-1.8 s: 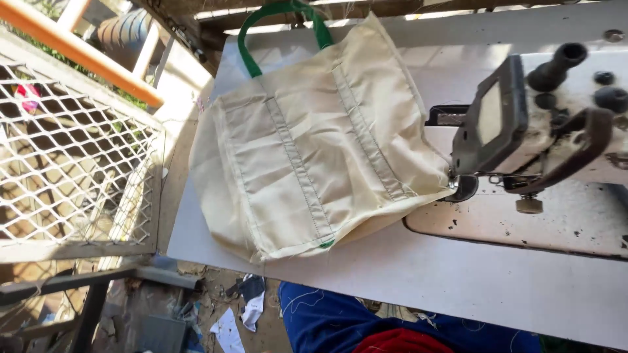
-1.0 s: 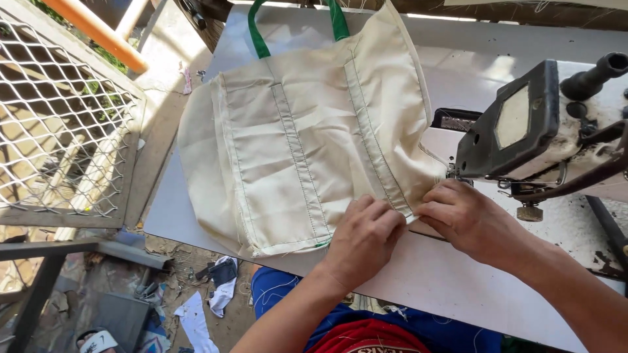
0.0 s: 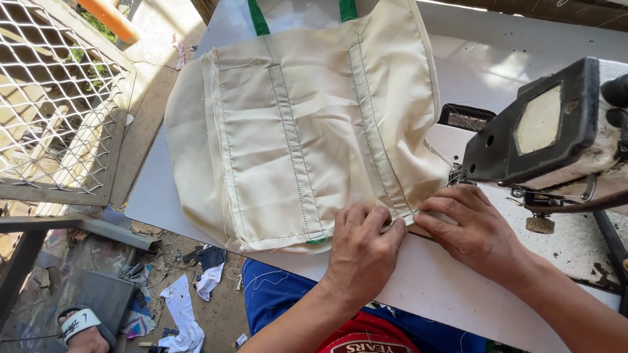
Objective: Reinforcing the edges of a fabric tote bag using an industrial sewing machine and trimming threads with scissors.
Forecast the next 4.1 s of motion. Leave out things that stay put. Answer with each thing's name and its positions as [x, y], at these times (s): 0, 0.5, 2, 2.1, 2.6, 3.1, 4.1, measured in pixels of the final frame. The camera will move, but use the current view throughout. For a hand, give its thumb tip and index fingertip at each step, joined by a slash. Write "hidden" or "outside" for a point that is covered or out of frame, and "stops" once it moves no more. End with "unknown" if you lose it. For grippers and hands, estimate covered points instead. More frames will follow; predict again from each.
cream tote bag with green handles: [309, 137] [305, 136] [301, 139] [300, 140] [296, 134] [312, 168] [311, 171]
left hand: [395, 221]/[398, 221] [402, 223]/[391, 222] [390, 209]/[382, 216] [393, 204]/[382, 213] [369, 175]/[373, 180] [431, 275]/[422, 260] [419, 201]/[437, 194]
right hand: [421, 225]/[417, 216] [412, 219]/[416, 214] [404, 219]/[405, 213] [406, 219]/[407, 212] [418, 191]/[415, 192] [435, 253]/[430, 245] [431, 243]/[431, 232]

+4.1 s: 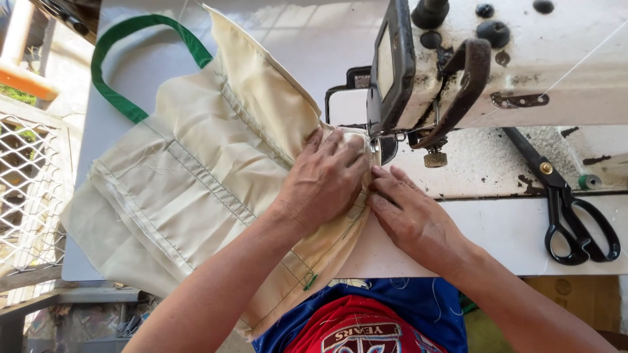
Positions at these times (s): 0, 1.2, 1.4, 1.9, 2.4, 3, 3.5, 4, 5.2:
left hand: [349, 171]/[365, 159] [357, 194]/[354, 203] [367, 189]/[364, 181] [369, 181]/[364, 167] [366, 184]/[366, 179] [365, 195]/[376, 179] [357, 187]/[375, 173] [359, 181]/[360, 172] [366, 178]/[371, 164]
right hand: [367, 208]/[364, 198] [376, 207]/[374, 203] [373, 207]/[370, 200] [377, 210]/[367, 191] [377, 204]/[372, 196] [376, 205]/[373, 193] [378, 196]/[378, 185] [377, 197]/[372, 187] [382, 188]/[378, 178]

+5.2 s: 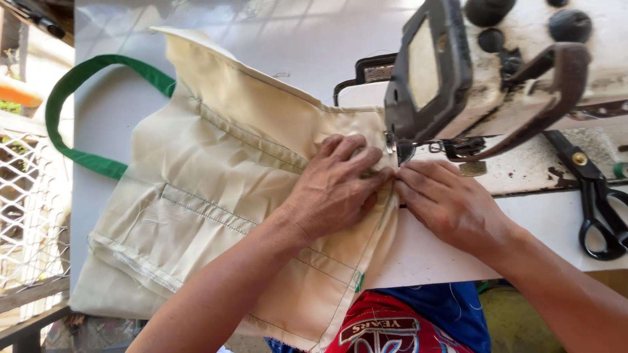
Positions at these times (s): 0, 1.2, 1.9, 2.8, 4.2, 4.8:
left hand: [385, 185]/[389, 169] [378, 175]/[366, 183] [384, 191]/[386, 179] [390, 190]/[392, 177] [376, 188]/[394, 168] [392, 209]/[394, 181]
right hand: [403, 194]/[397, 183] [394, 172]/[394, 167] [392, 180]/[386, 171] [393, 174]/[387, 164] unknown

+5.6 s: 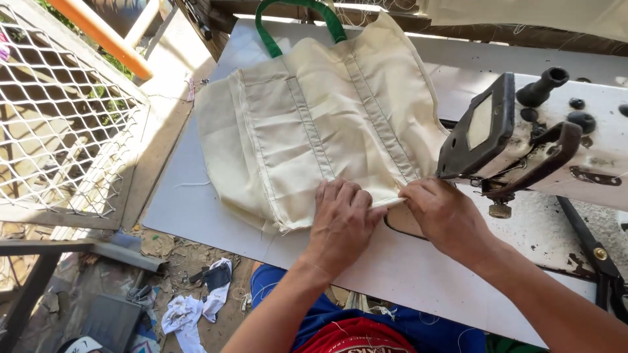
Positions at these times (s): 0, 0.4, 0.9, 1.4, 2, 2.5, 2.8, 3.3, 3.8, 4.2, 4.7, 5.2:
cream tote bag with green handles: [324, 132] [323, 126] [304, 143] [302, 160] [301, 153] [304, 161] [304, 159] [307, 162] [308, 163] [309, 163] [310, 158] [307, 157]
left hand: [380, 212]/[365, 205] [360, 192]/[352, 202] [378, 216]/[355, 205] [345, 224]/[352, 202] [351, 242]/[348, 214] [382, 234]/[375, 238] [384, 232]/[376, 236] [402, 226]/[396, 218] [396, 213]/[384, 224] [378, 231]/[387, 219] [372, 227]/[379, 214] [385, 224]/[374, 226]
right hand: [404, 197]/[400, 193] [354, 233]/[354, 225] [350, 282]/[335, 257] [382, 225]/[376, 214] [380, 219]/[359, 213] [435, 228]/[414, 208] [425, 223]/[416, 209] [415, 210]/[411, 210] [418, 216]/[409, 203] [414, 209]/[404, 198] [412, 217]/[403, 207] [406, 214]/[407, 204]

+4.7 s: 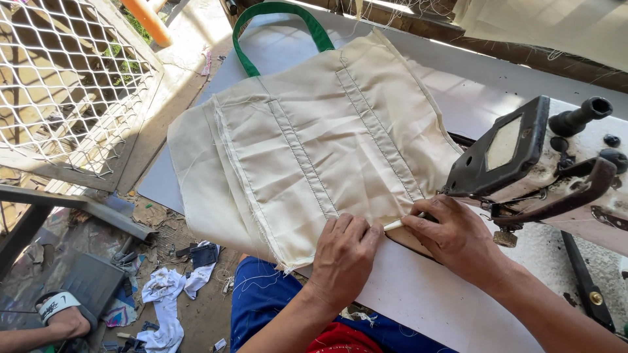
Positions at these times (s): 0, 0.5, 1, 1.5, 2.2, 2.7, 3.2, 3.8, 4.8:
cream tote bag with green handles: [316, 152] [313, 151] [311, 151] [308, 150] [306, 201] [310, 201] [314, 195] [311, 199] [316, 205]
left hand: [367, 232]/[377, 220] [381, 232]/[370, 231] [377, 225]/[369, 226] [357, 240]/[361, 241] [416, 227]/[412, 225] [410, 230]/[426, 225] [406, 231]/[422, 225] [404, 230]/[425, 227] [404, 235]/[427, 231]
right hand: [409, 228]/[402, 217] [404, 224]/[406, 215] [400, 219]/[410, 221] [399, 221]/[399, 214] [415, 262]/[407, 259] [411, 268]/[407, 251] [416, 270]/[412, 256] [414, 276]/[411, 257] [418, 277]/[414, 256]

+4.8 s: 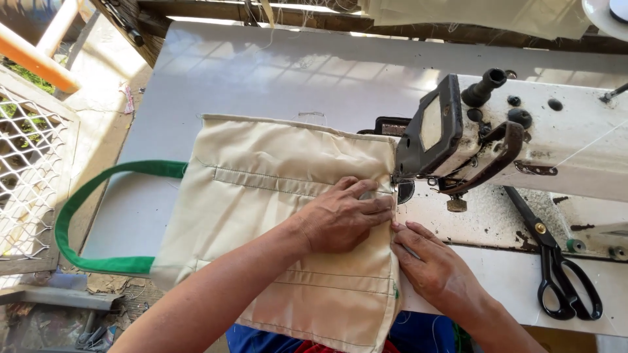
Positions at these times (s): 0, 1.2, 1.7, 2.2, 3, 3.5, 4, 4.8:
cream tote bag with green handles: [283, 221] [283, 215] [281, 217] [287, 216] [288, 203] [288, 198] [290, 200] [287, 203]
left hand: [373, 225]/[393, 215] [376, 216]/[393, 213] [374, 220]/[393, 216] [371, 226]/[388, 221] [374, 210]/[388, 207] [372, 198]/[383, 204] [372, 203]/[387, 206] [363, 254]/[359, 213]
right hand: [397, 259]/[388, 241] [401, 248]/[390, 236] [395, 257]/[385, 242] [397, 257]/[386, 246] [397, 243]/[388, 228] [402, 227]/[392, 217] [401, 227]/[388, 218] [397, 226]/[392, 217]

